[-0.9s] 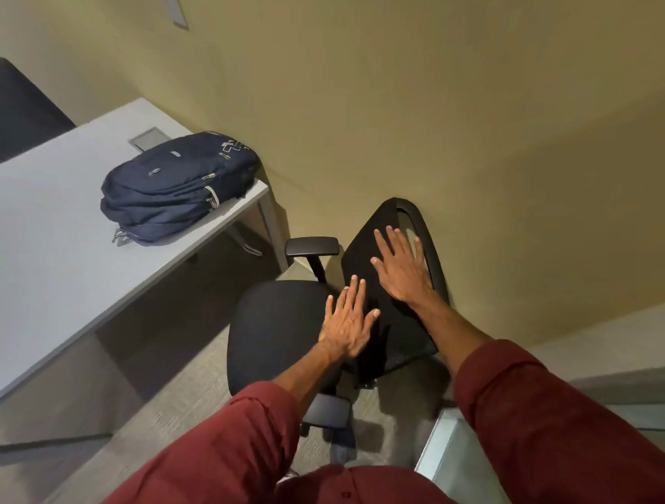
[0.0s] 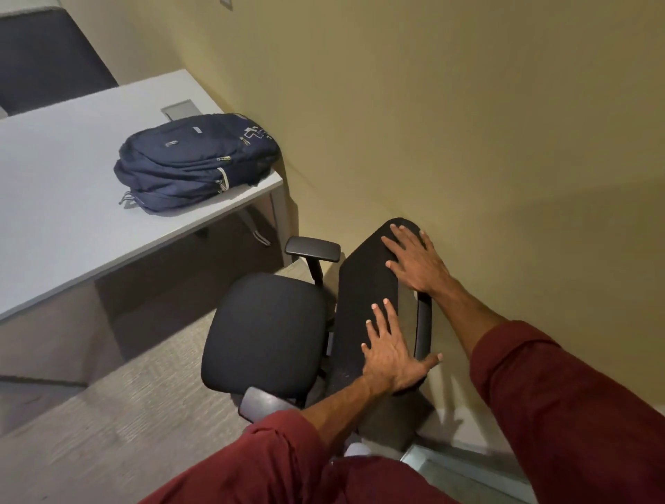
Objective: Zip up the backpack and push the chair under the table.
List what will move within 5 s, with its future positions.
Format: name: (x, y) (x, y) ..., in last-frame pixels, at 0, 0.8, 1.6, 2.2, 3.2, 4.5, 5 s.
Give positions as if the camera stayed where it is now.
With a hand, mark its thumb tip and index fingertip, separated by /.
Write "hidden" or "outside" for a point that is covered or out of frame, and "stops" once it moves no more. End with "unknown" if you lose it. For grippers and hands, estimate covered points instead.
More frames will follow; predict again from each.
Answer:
black office chair with armrests: (332, 327) (334, 330) (273, 331) (210, 330) (127, 318) (67, 294) (52, 282)
left hand: (444, 352)/(386, 299) (424, 353)/(377, 297) (351, 352)/(315, 301) (264, 352)/(233, 311) (110, 325)/(107, 324) outside outside
right hand: (389, 259)/(387, 232) (381, 259)/(382, 238) (316, 263)/(322, 247) (245, 275)/(257, 271) (163, 268)/(185, 261) (71, 250)/(104, 260) (51, 239)/(85, 247)

